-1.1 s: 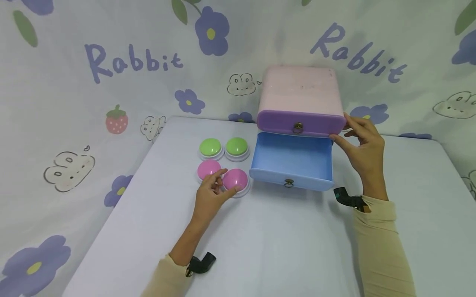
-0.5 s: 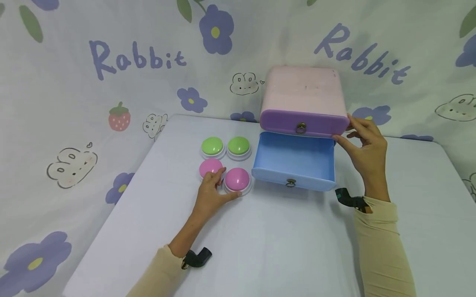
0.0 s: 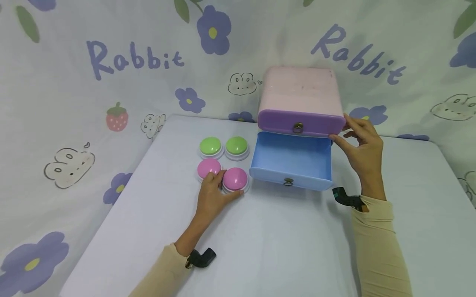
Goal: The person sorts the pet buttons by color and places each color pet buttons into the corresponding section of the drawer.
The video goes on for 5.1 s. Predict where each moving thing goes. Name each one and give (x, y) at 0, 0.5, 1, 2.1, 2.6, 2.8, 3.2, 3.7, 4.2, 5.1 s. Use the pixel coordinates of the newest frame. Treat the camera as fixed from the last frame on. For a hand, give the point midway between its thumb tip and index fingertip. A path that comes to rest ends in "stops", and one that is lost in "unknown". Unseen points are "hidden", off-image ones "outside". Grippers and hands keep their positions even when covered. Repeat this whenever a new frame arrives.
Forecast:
pink pet button: (235, 180) (232, 178) (227, 163) (267, 147) (278, 158) stops
pink pet button: (209, 169) (209, 169) (209, 169) (209, 169) (209, 169) (209, 169) (209, 169) (209, 169) (210, 170) (220, 165)
left hand: (225, 184) (221, 179) (216, 164) (260, 148) (262, 143) (249, 147) (220, 157) (200, 164) (200, 169) (209, 165)

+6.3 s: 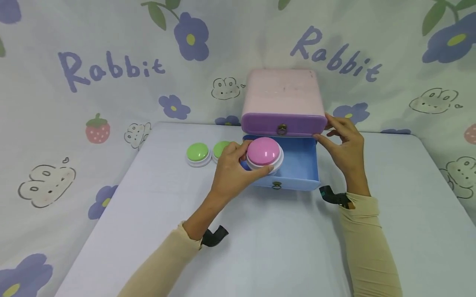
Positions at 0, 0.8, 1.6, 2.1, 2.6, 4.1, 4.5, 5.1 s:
pink pet button: (264, 153) (299, 156) (296, 166) stops
blue drawer: (280, 177) (280, 177) (280, 177) (280, 177) (280, 177) (279, 172) (280, 162) (281, 152)
left hand: (257, 156) (287, 155) (257, 165) (241, 184) (262, 195) (269, 180) (270, 170) (270, 159)

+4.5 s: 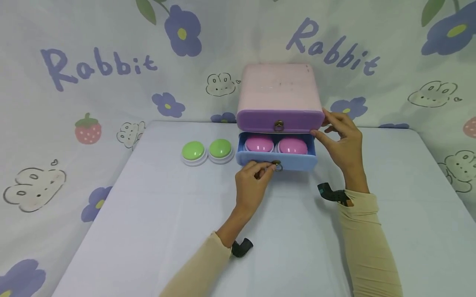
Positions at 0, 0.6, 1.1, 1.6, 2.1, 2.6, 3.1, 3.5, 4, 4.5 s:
blue drawer: (276, 160) (277, 149) (277, 145) (277, 142) stops
left hand: (267, 168) (266, 157) (266, 151) (266, 148) (267, 147) (223, 155) (200, 164) (250, 160) (264, 161) (263, 160)

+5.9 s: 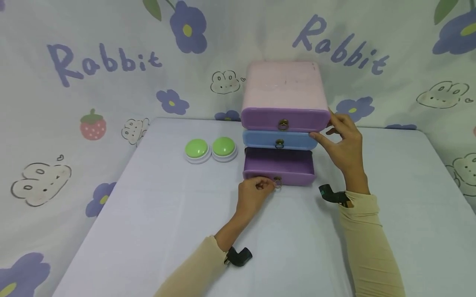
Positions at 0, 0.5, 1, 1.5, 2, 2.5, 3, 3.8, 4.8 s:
green pet button: (224, 148) (224, 148) (224, 148) (224, 148) (224, 148) (224, 148) (224, 148) (242, 159) (263, 178)
purple drawer: (279, 173) (279, 182) (279, 188) stops
left hand: (266, 186) (266, 198) (266, 207) (254, 202) (211, 156) (212, 151) (215, 152) (233, 161) (196, 159)

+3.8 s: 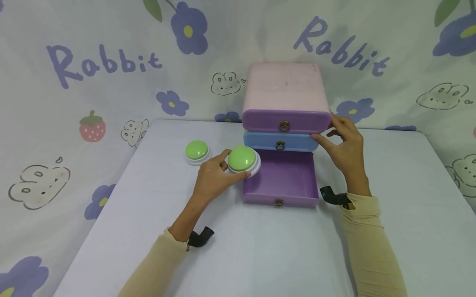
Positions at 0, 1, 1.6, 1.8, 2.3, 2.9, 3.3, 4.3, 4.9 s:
green pet button: (242, 160) (263, 180) stops
green pet button: (197, 151) (197, 151) (197, 151) (196, 151) (196, 151) (198, 148) (205, 146) (217, 148) (227, 151)
left hand: (234, 163) (196, 160) (181, 154) (184, 153) (187, 154) (188, 149) (196, 149) (207, 150) (218, 154)

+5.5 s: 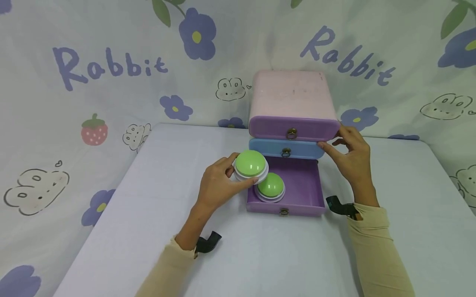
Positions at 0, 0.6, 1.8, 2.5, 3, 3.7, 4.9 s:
green pet button: (251, 165) (264, 172) (285, 178) (303, 177) (304, 189) stops
left hand: (243, 170) (255, 176) (276, 184) (292, 183) (295, 180) (275, 206) (277, 207)

